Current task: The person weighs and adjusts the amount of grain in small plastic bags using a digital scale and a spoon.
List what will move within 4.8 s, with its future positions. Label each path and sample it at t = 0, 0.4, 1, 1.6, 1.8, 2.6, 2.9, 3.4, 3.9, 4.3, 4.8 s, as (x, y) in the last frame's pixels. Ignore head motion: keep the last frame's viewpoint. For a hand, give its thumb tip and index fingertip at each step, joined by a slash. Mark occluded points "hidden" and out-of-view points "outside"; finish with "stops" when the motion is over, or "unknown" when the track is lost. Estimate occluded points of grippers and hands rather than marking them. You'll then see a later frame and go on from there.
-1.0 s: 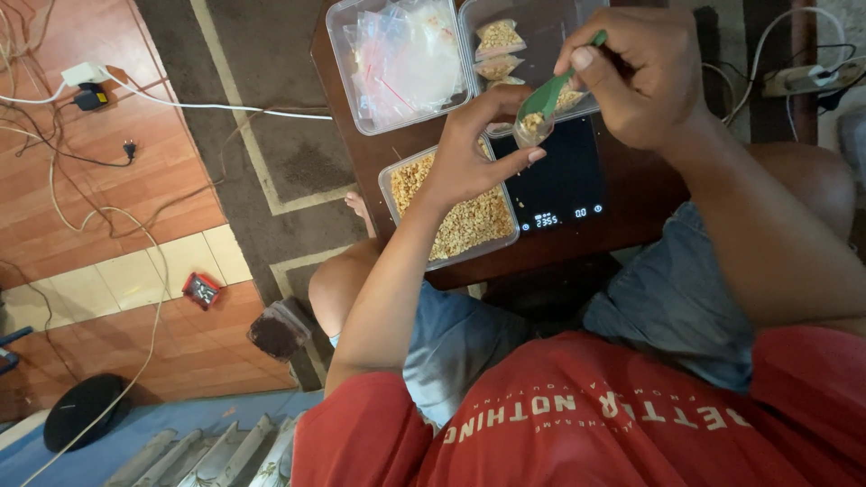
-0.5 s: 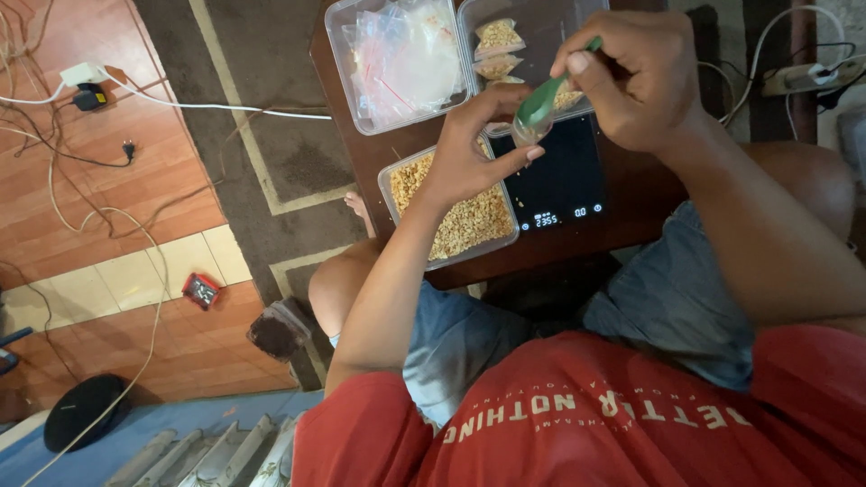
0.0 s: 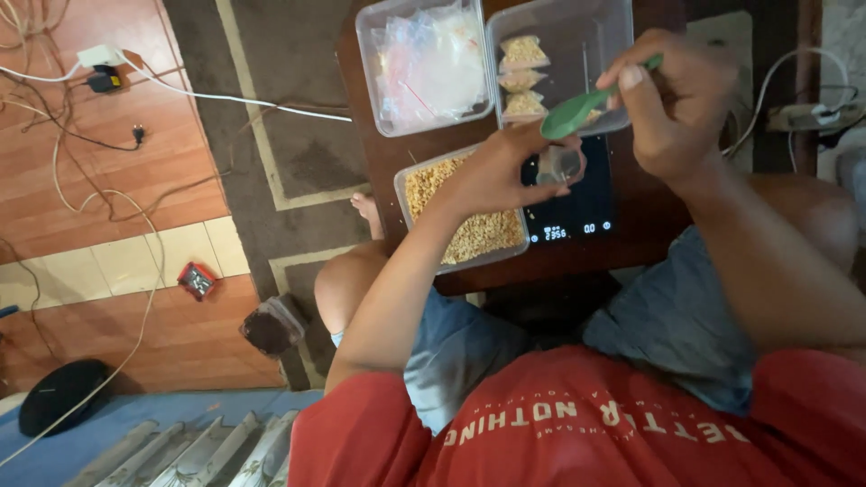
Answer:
green plastic spoon: (595, 99) (508, 243) (492, 219) (513, 207) (529, 199) (594, 107) (598, 107) (593, 108) (587, 115) (582, 116) (573, 119)
small clear plastic bag of grain: (556, 166) (547, 162) (537, 157) (533, 132) (532, 128) (538, 157) stops
left hand: (565, 191)/(578, 151) (554, 184)/(568, 141) (552, 175)/(559, 135) (547, 143)/(549, 110) (544, 134)/(550, 105) (547, 178)/(554, 137) (548, 179)/(552, 135) (549, 182)/(555, 137) (548, 182)/(553, 139) (547, 180)/(552, 139) (546, 175)/(554, 134)
right hand: (631, 73)/(602, 81) (502, 235)/(502, 241) (494, 219)/(493, 215) (523, 180)/(514, 193) (541, 167)/(531, 180) (621, 73)/(604, 91) (628, 66)/(604, 92) (622, 69)/(598, 95) (615, 73)/(592, 102) (611, 76)/(587, 104) (590, 90)/(583, 101)

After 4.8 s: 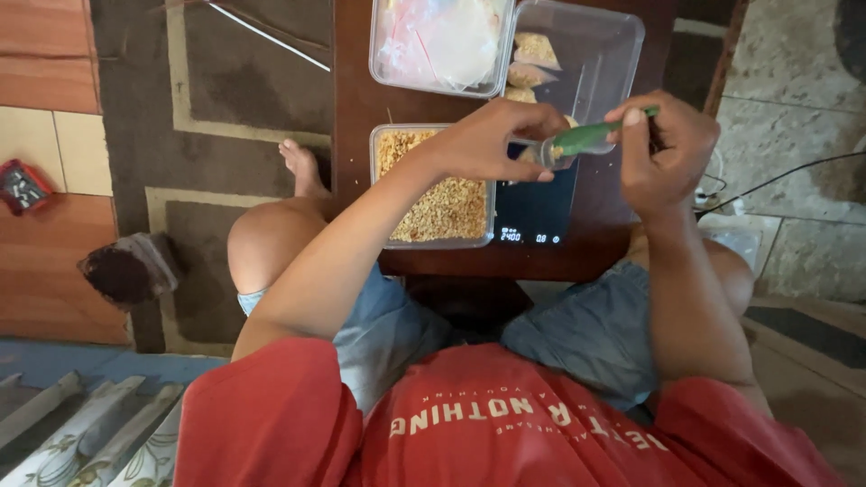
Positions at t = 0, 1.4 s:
green plastic spoon: (598, 130) (631, 172)
small clear plastic bag of grain: (544, 156) (544, 122)
left hand: (552, 177)/(569, 139) (556, 128)/(572, 97)
right hand: (631, 106)/(608, 116) (653, 177)/(647, 183)

